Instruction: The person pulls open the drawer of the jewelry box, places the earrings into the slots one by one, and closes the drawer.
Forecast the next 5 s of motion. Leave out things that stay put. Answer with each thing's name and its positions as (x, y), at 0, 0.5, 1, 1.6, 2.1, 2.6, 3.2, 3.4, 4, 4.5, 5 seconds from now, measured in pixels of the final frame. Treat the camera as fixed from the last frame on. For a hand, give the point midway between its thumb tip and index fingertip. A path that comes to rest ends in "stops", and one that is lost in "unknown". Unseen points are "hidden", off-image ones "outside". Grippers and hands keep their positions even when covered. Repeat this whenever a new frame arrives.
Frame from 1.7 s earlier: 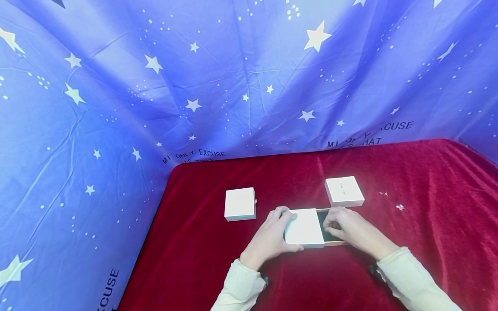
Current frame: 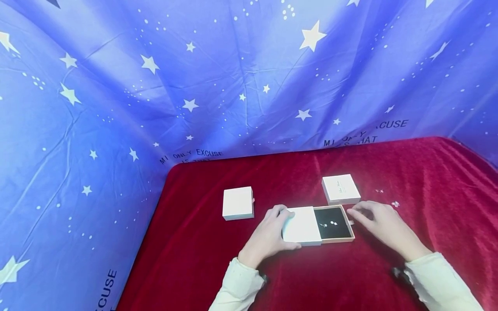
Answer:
right hand: (357, 212) (359, 218) (357, 223) (354, 224) (350, 223) (341, 227) (330, 229) (327, 229) (327, 227) (322, 215) (315, 226)

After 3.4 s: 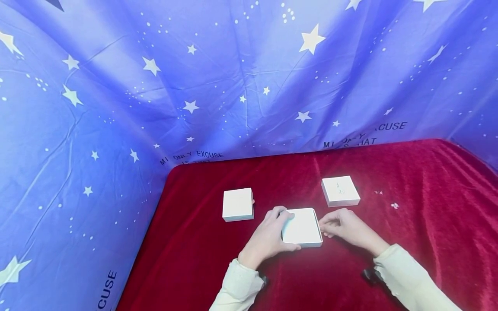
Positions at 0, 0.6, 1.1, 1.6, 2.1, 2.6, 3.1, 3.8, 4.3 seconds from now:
white jewelry box with tan drawer: (302, 227) (301, 227) (301, 227) (300, 227) (301, 227) (302, 224) (300, 212) (295, 201) (296, 202)
right hand: (327, 230) (326, 228) (322, 216) (314, 227) (315, 230) (316, 229) (313, 215) (307, 204) (307, 205)

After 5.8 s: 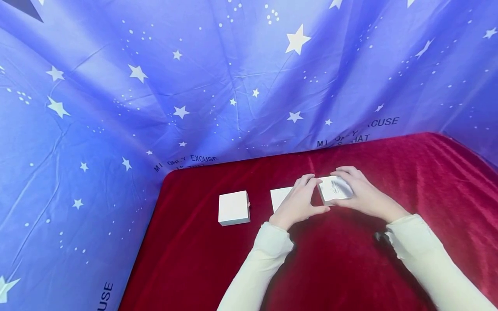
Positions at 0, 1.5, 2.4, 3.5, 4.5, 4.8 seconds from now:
white jewelry box with printed lettering: (335, 189) (337, 188) (337, 188) (334, 197) (324, 220) (320, 226)
left hand: (332, 195) (339, 195) (339, 194) (335, 204) (328, 229) (324, 233)
right hand: (339, 189) (345, 192) (345, 192) (342, 201) (334, 225) (330, 230)

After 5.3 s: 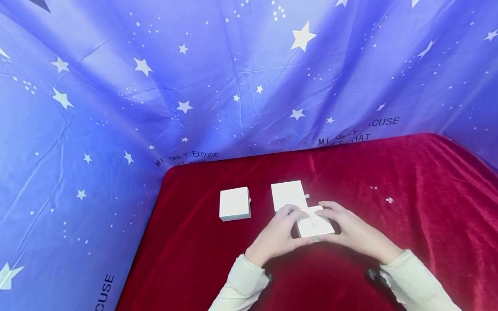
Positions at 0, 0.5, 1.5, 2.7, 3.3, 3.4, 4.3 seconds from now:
right hand: (323, 228) (322, 226) (329, 229) (333, 229) (340, 229) (341, 229) (351, 228)

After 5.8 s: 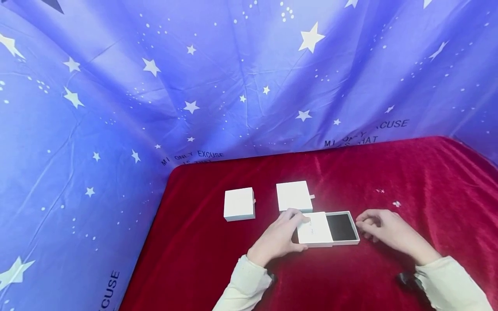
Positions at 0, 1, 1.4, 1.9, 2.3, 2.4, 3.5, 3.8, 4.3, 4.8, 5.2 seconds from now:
right hand: (364, 226) (395, 202) (403, 200) (398, 201) (402, 203) (402, 203) (403, 199) (406, 199) (409, 202) (413, 201) (404, 200)

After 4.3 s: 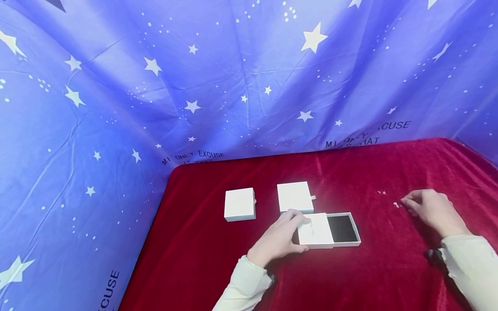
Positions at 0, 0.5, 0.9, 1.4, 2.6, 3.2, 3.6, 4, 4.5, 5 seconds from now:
small silver earring: (401, 202) (403, 204) (397, 200) (382, 198) (344, 218) (335, 223) (334, 225) (336, 225) hidden hidden
right hand: (411, 203) (415, 203) (406, 201) (392, 199) (353, 221) (344, 225) (344, 228) (346, 228) (349, 229) (351, 229)

